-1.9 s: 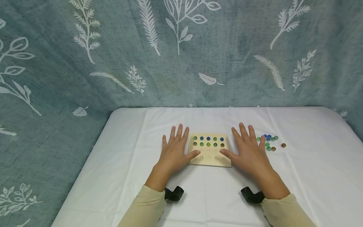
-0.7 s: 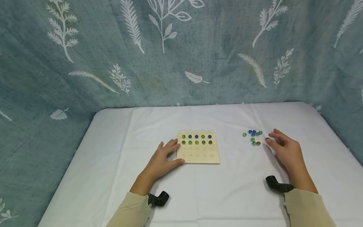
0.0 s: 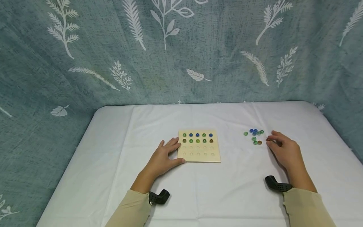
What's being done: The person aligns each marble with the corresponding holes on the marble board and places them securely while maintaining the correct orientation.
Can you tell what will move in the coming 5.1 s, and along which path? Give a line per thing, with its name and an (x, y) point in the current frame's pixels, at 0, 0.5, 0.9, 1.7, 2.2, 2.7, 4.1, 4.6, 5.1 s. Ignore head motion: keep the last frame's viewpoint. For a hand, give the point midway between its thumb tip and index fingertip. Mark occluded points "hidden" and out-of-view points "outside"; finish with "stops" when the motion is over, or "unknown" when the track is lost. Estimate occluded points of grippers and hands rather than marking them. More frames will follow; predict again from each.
amber glass marble: (269, 139) (268, 139) (256, 134) (214, 144) (213, 146) stops
right hand: (269, 137) (268, 137) (257, 132) (216, 144) unknown

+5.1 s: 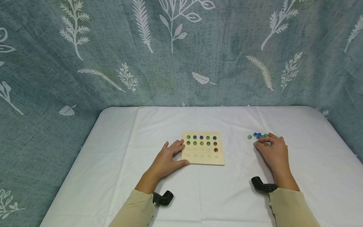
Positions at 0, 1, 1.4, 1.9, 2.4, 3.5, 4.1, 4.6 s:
green glass marble: hidden hidden (249, 138) (214, 144) (209, 148) stops
right hand: (259, 141) (259, 141) (250, 136) (217, 143) (212, 148) (211, 149) (212, 148) (233, 134)

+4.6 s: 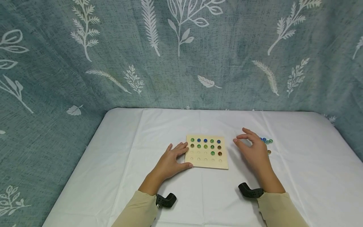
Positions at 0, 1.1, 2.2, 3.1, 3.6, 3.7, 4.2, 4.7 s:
light green glass marble: hidden (254, 141) (253, 142) (220, 145) (221, 157) stops
right hand: (238, 137) (256, 140) (255, 141) (223, 146) (223, 157) stops

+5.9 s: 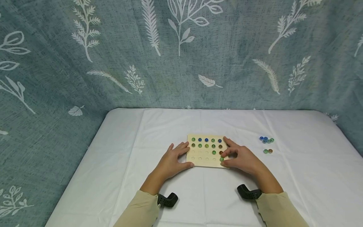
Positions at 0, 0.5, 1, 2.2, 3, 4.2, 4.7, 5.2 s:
blue glass marble: (261, 138) (261, 138) (261, 138) (259, 143) (249, 138) (208, 152) stops
right hand: (224, 160) (244, 140) (267, 135) (260, 141) (250, 137) (210, 152) stops

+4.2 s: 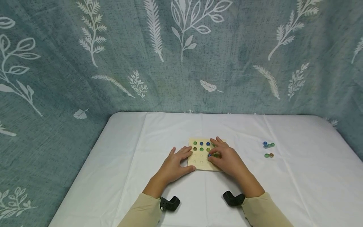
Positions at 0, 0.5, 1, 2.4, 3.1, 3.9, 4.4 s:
right hand: (211, 155) (211, 155) (212, 155) (265, 137) (264, 143) (262, 141) (261, 143)

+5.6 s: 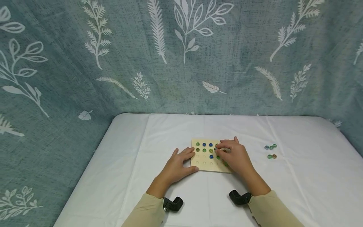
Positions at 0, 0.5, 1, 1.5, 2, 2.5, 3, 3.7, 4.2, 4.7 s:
blue glass marble: (216, 149) (205, 154) stops
green glass marble: (275, 146) (275, 146) (275, 146) (275, 146) (275, 146) (275, 146) (275, 146) (275, 147) (275, 147) (267, 138)
right hand: (218, 148) (208, 153) (207, 155) (212, 150) (242, 140) (269, 139) (275, 141) (274, 143) (274, 143) (265, 136)

